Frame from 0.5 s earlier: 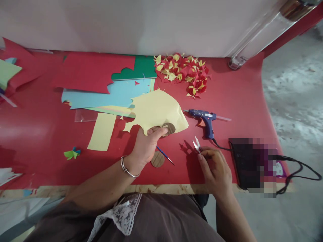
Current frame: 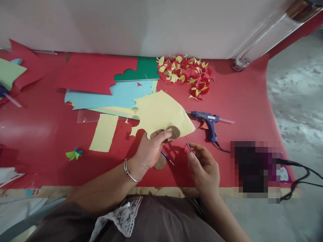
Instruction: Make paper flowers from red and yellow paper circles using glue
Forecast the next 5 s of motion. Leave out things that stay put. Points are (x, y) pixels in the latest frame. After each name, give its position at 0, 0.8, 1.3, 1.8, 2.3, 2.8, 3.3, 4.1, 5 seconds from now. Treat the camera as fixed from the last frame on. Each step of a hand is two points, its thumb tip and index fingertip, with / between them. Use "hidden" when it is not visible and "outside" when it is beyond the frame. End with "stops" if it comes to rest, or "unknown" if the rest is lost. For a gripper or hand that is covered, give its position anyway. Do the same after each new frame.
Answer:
yellow paper sheet with scalloped cut edge: (163, 114) (167, 117) (166, 116) (168, 118) (169, 119) (170, 120) (173, 120) (179, 121) (180, 123)
small brown cardboard circle template: (174, 132) (179, 138) (179, 139) (178, 138) (176, 137) (177, 138) (177, 140) (177, 142) (175, 143)
small thread snips: (190, 149) (188, 143) (188, 142) (187, 142) (185, 144) stops
left hand: (174, 131)/(170, 136) (182, 137)/(178, 139) (181, 137)/(178, 140) unknown
right hand: (187, 152)/(187, 147) (190, 147)/(187, 147) (190, 147)/(189, 147) (189, 146)/(188, 148) (188, 148)/(185, 151) (188, 148)/(185, 152) (188, 148)/(186, 156) (188, 151)/(186, 155) (189, 149)/(189, 153)

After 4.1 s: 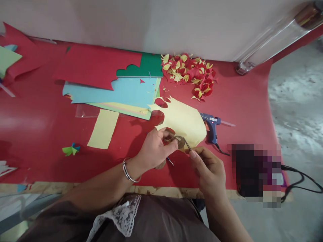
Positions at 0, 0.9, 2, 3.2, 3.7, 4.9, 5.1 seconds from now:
yellow paper sheet with scalloped cut edge: (182, 121) (183, 123) (178, 120) (180, 120) (178, 114) (171, 106) (172, 108)
small brown cardboard circle template: (179, 142) (177, 143) (178, 142) (177, 146) (178, 142) (166, 130) (167, 130)
small thread snips: (189, 147) (189, 146) (190, 144) (191, 147) (193, 140) (184, 136) (181, 134)
left hand: (179, 142)/(177, 143) (178, 145)/(175, 142) (179, 144)/(176, 120) (177, 149)/(179, 125) (180, 145)/(177, 115) (173, 128)/(168, 130) (175, 130)/(169, 129)
right hand: (190, 152)/(187, 155) (190, 150)/(190, 154) (191, 148)/(192, 154) (190, 150)/(193, 154) (186, 146)/(191, 142) (183, 140)/(182, 141) (181, 137)/(180, 141)

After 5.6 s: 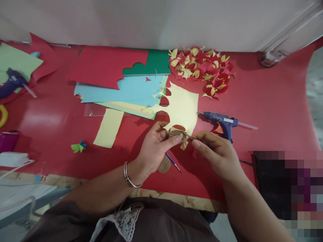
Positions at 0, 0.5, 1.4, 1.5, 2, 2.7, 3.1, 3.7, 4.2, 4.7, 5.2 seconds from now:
yellow paper sheet with scalloped cut edge: (182, 109) (184, 112) (184, 115) stops
small brown cardboard circle template: (177, 136) (178, 137) (179, 139) (179, 140) (179, 140) (179, 140) (177, 139) (179, 139) (180, 139) (183, 148) (183, 141)
small thread snips: (191, 138) (190, 138) (192, 141) (192, 142) (194, 143) (194, 143) (193, 142) (194, 142) (196, 136) (193, 139) (197, 134)
left hand: (184, 137)/(169, 126) (186, 140)/(172, 131) (187, 143)/(177, 136) (187, 143)/(176, 135) (189, 145)/(181, 139) (189, 145)/(184, 140) (186, 145)/(184, 142) (188, 144)/(185, 145) (189, 146)/(187, 147) (192, 156)/(180, 153) (191, 142)/(186, 142)
right hand: (190, 141)/(189, 144) (191, 142)/(190, 146) (193, 146)/(191, 148) (193, 146)/(191, 149) (194, 148)/(191, 148) (194, 147)/(191, 149) (192, 147)/(191, 149) (194, 146)/(193, 149) (196, 142)/(195, 142) (185, 146)/(191, 138) (191, 142)/(194, 136)

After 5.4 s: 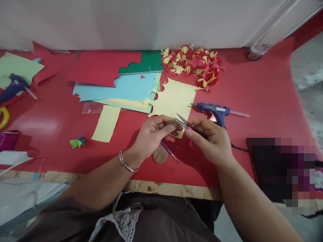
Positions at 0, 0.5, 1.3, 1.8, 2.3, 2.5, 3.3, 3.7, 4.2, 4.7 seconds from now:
right hand: (184, 130)/(185, 128) (184, 132)/(184, 132) (185, 132)/(184, 133) (185, 132)/(184, 134) (184, 133)/(183, 135) (184, 132)/(184, 135) (183, 133)/(183, 135) (184, 132)/(183, 135) (185, 127)/(186, 127) (179, 132)/(182, 125)

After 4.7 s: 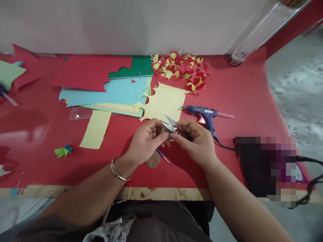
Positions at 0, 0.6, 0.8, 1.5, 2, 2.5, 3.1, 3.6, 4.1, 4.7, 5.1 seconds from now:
small brown cardboard circle template: (167, 133) (167, 134) (168, 133) (161, 129) (163, 130) (163, 131) (162, 131) stops
left hand: (175, 133)/(167, 133) (175, 138)/(165, 135) (175, 137)/(164, 133) (168, 131)/(162, 129) (170, 131)/(163, 129) (171, 132)/(164, 131) (171, 131)/(163, 129) (170, 131)/(163, 127) (168, 131)/(165, 129) stops
right hand: (169, 135)/(172, 129) (170, 134)/(173, 128) (170, 134)/(174, 127) (173, 132)/(175, 128) (171, 136)/(171, 134) (172, 136)/(171, 135) (172, 135)/(172, 136) stops

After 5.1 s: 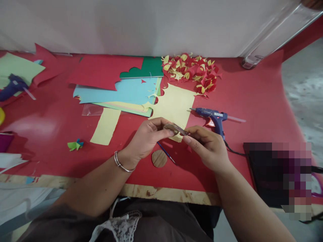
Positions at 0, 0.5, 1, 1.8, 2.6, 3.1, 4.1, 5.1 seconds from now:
small brown cardboard circle template: (171, 129) (170, 129) (168, 127) (169, 126) (165, 127) (172, 134) (141, 130) (141, 130)
left hand: (178, 133)/(176, 130) (177, 133)/(176, 130) (174, 127)/(167, 126) (174, 126)/(167, 118) (169, 122)/(162, 122) (176, 130)/(169, 129) (157, 159)/(156, 157) (156, 144)/(157, 149)
right hand: (182, 137)/(182, 138) (182, 136)/(181, 138) (185, 133)/(184, 134) (180, 136)/(181, 136) (184, 137)/(188, 134) (184, 146)/(176, 144) (184, 147)/(177, 144) (205, 151)/(205, 149)

